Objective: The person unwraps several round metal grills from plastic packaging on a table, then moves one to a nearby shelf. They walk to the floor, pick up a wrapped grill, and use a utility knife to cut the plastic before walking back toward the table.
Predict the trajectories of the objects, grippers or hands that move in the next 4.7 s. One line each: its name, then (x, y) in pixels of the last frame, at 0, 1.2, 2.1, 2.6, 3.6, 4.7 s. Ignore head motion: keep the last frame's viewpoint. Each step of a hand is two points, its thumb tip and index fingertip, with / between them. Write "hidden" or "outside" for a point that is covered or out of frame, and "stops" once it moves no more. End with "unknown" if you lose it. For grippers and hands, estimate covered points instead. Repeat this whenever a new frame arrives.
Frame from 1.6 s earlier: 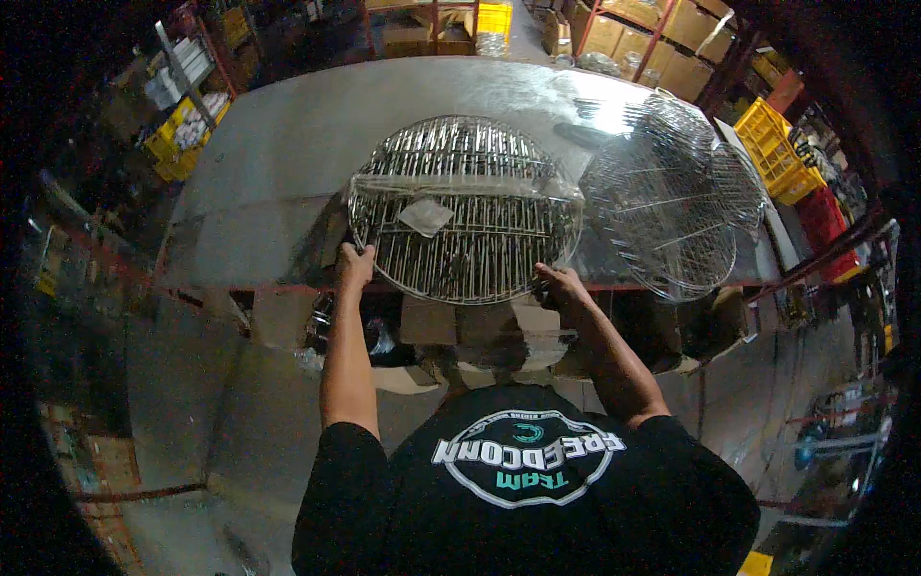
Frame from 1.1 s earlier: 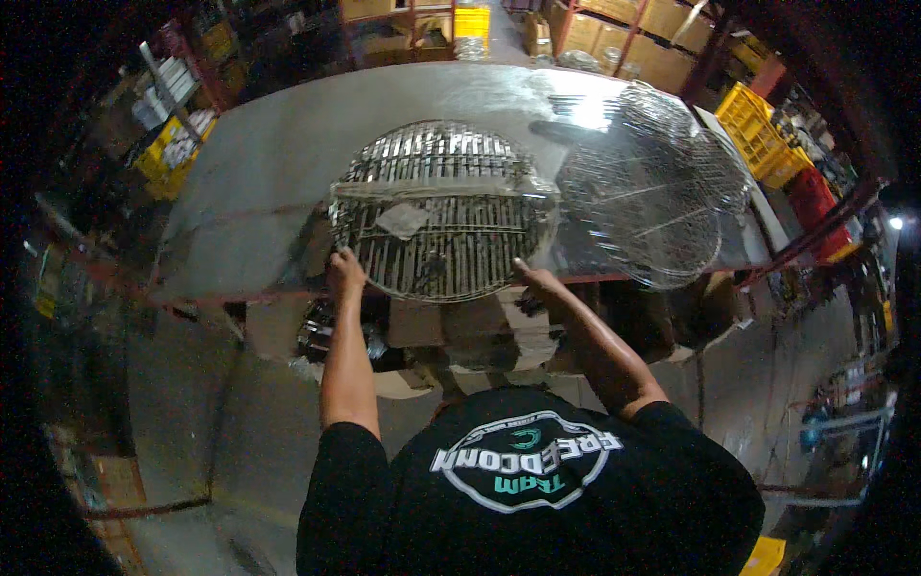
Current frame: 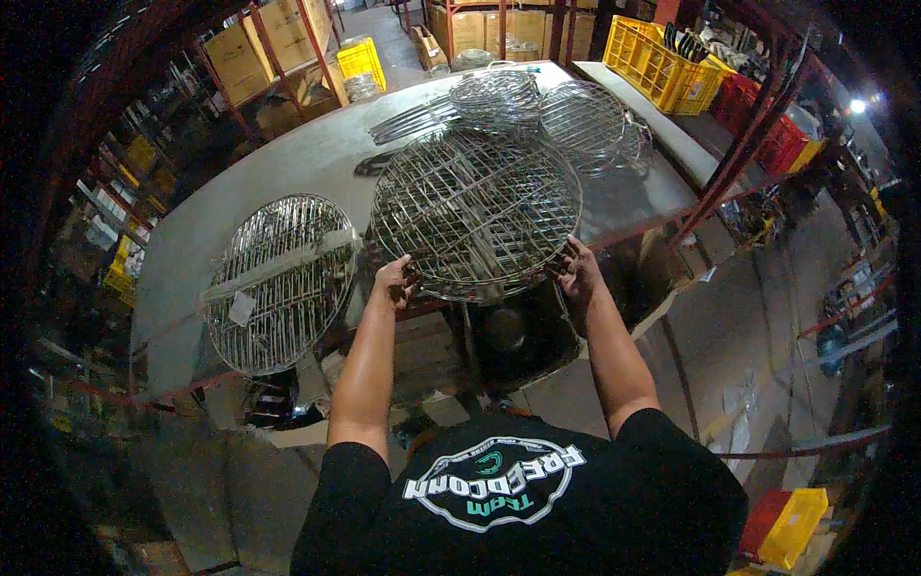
large round wire grill: (476, 213) (476, 235) (477, 244) (477, 246) (475, 244) (267, 281)
left hand: (409, 255)/(412, 265) (397, 300)/(402, 304) (394, 317)/(376, 299) (389, 316)/(368, 303) (398, 296)/(397, 297) (211, 320)/(215, 319)
right hand: (570, 239)/(561, 246) (557, 298)/(552, 287) (586, 233)/(592, 237) (594, 241)/(595, 248) (593, 225)/(597, 244) (376, 273)/(375, 287)

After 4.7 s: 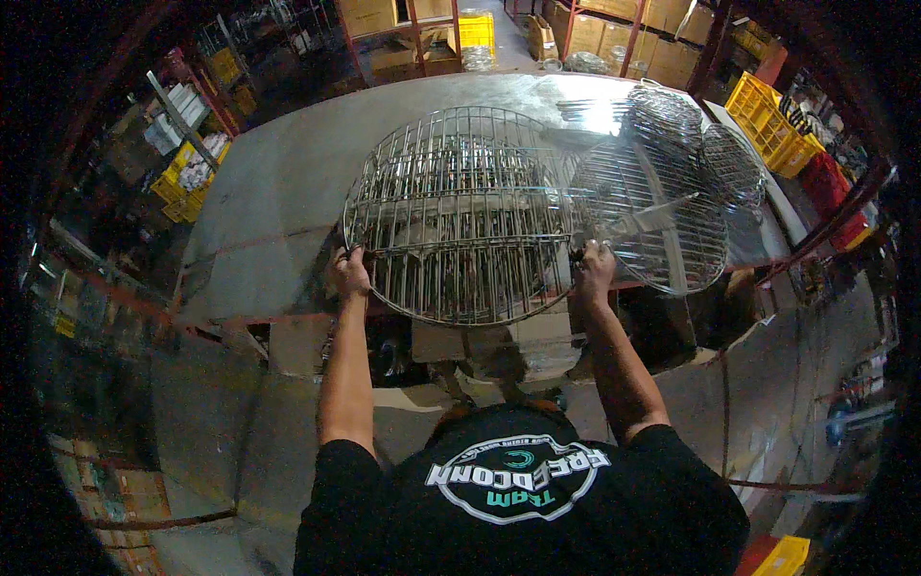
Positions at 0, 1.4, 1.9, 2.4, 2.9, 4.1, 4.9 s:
left hand: (356, 242)/(357, 243) (357, 258)/(345, 249) (352, 253)/(341, 241) (383, 305)/(357, 307) (388, 294)/(380, 316) (570, 293)/(565, 293) (583, 261)/(565, 260)
right hand: (593, 241)/(584, 254) (576, 246)/(577, 251) (563, 253)/(575, 236) (637, 316)/(633, 319) (582, 334)/(580, 335) (705, 302)/(700, 305) (701, 269)/(701, 273)

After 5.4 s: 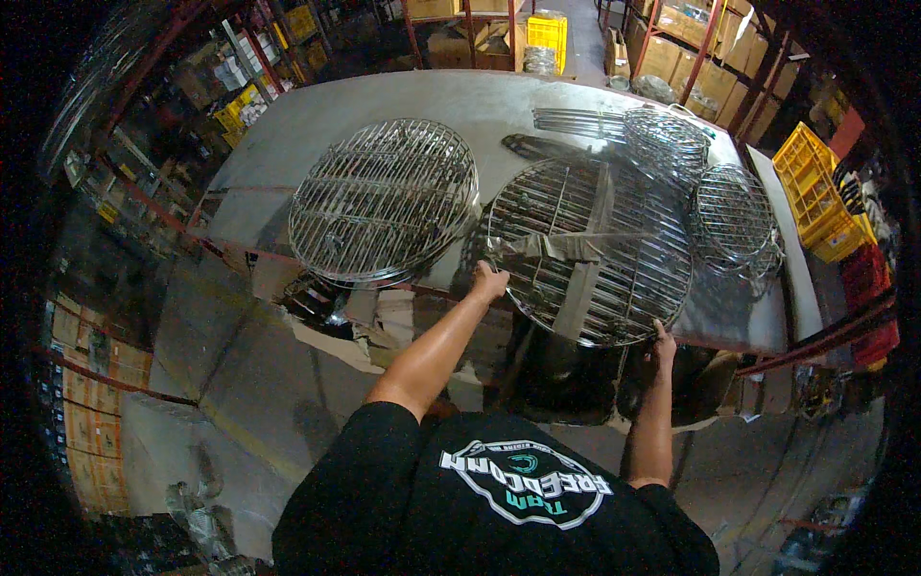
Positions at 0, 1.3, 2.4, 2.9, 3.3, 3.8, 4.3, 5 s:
round wire grill with crossed tape strips: (589, 251) (582, 273) (586, 278) (576, 250) (580, 254) (579, 260) (590, 266) (596, 267)
left hand: (501, 272)/(486, 269) (483, 320)/(490, 323) (505, 293)/(488, 280) (503, 302)/(482, 297) (508, 298)/(500, 309) (511, 310)/(508, 312) (520, 321)/(516, 328) (529, 322)/(530, 316)
right hand: (654, 326)/(654, 328) (626, 368)/(626, 375) (572, 364)/(556, 371) (510, 341)/(498, 344) (652, 333)/(643, 341) (649, 337)/(650, 344) (671, 334)/(668, 337) (695, 307)/(681, 303)

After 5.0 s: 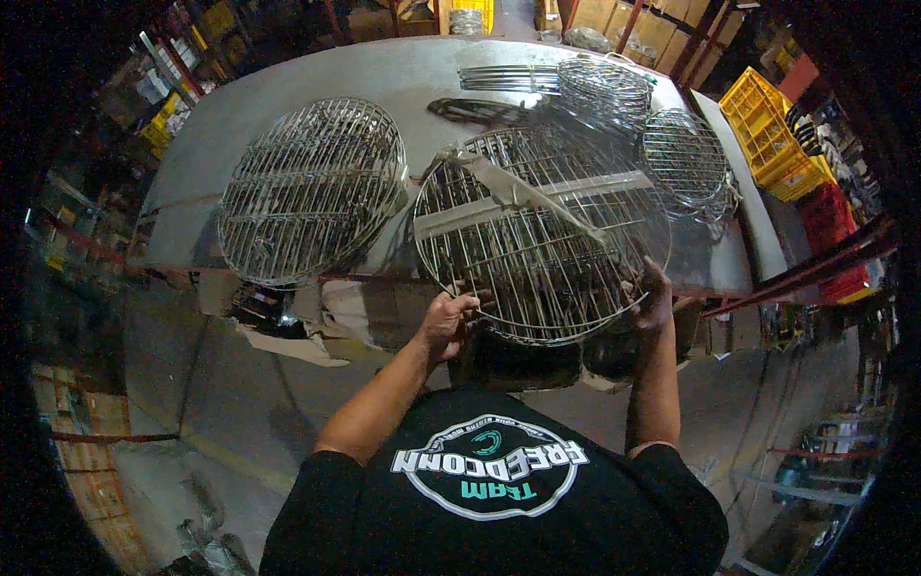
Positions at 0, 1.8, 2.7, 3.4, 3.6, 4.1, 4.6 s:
round wire grill with crossed tape strips: (543, 230) (286, 191) (280, 189) (298, 193) (309, 193) stops
left hand: (478, 298)/(478, 291) (224, 237)/(231, 229) (218, 236)/(223, 228) (234, 235)/(237, 233) (241, 230)/(236, 225) (234, 227)/(232, 229) (231, 230)/(236, 236)
right hand: (654, 260)/(639, 257) (333, 245)/(340, 228) (338, 248)/(336, 241) (376, 240)/(388, 240) (388, 234)/(409, 214) (387, 224)/(414, 212) (394, 226)/(412, 226)

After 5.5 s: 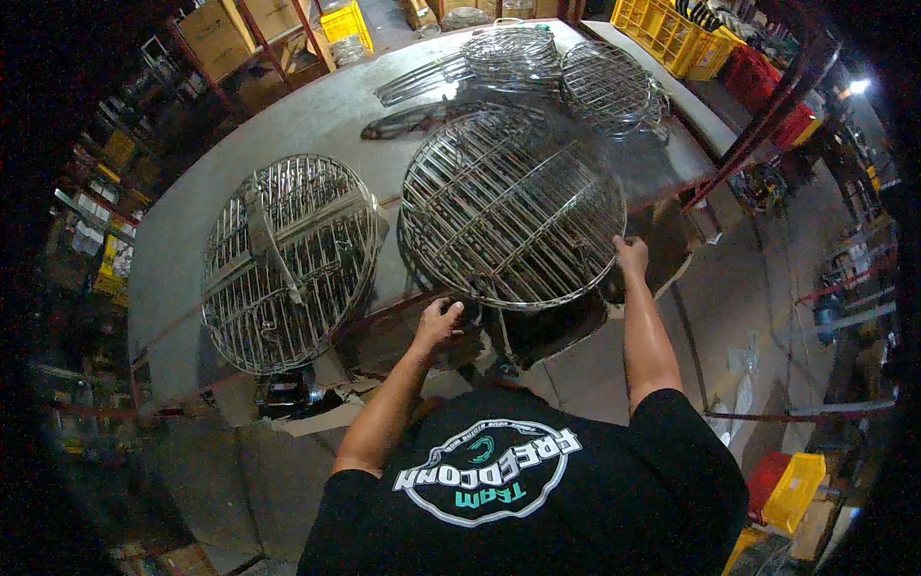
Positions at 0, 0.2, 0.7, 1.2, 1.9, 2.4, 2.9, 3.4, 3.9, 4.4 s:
large round wire grill: (512, 206) (514, 207) (522, 206) (522, 208) (498, 182) (328, 223) (300, 256) (305, 252) stops
left hand: (458, 302)/(456, 303) (464, 295)/(457, 299) (473, 276)/(467, 286) (464, 296)/(453, 299) (417, 249)/(420, 235) (243, 320)/(236, 304) (214, 312)/(220, 310) (227, 313)/(224, 316) (217, 310)/(217, 310) (211, 312)/(212, 315)
right hand: (619, 237)/(627, 242) (619, 237)/(627, 241) (631, 216)/(638, 216) (635, 225)/(632, 228) (631, 211)/(618, 206) (457, 240)/(446, 231) (359, 275)/(362, 252) (347, 284)/(359, 257) (366, 275)/(377, 278) (353, 291)/(376, 300)

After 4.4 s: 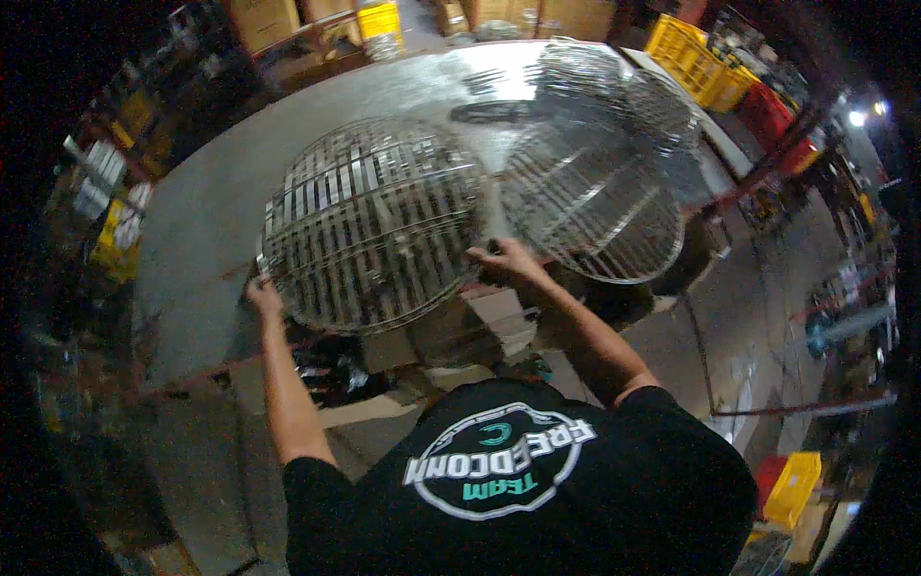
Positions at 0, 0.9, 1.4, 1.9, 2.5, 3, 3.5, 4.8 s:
large round wire grill: (591, 202) (602, 201) (602, 198) (593, 186) (467, 190) (370, 211) (376, 222) (399, 210)
left hand: (261, 273)/(260, 277) (545, 266)/(538, 270) (563, 238)/(552, 239) (562, 242)/(554, 236) (321, 244)/(329, 252) (254, 257)/(258, 260) (266, 261)/(265, 258) (547, 266)/(537, 270)
right hand: (475, 249)/(489, 263) (659, 194)/(665, 189) (655, 182)/(666, 182) (664, 180)/(667, 192) (597, 173)/(589, 179) (502, 184)/(504, 192) (501, 197)/(514, 204) (656, 188)/(662, 182)

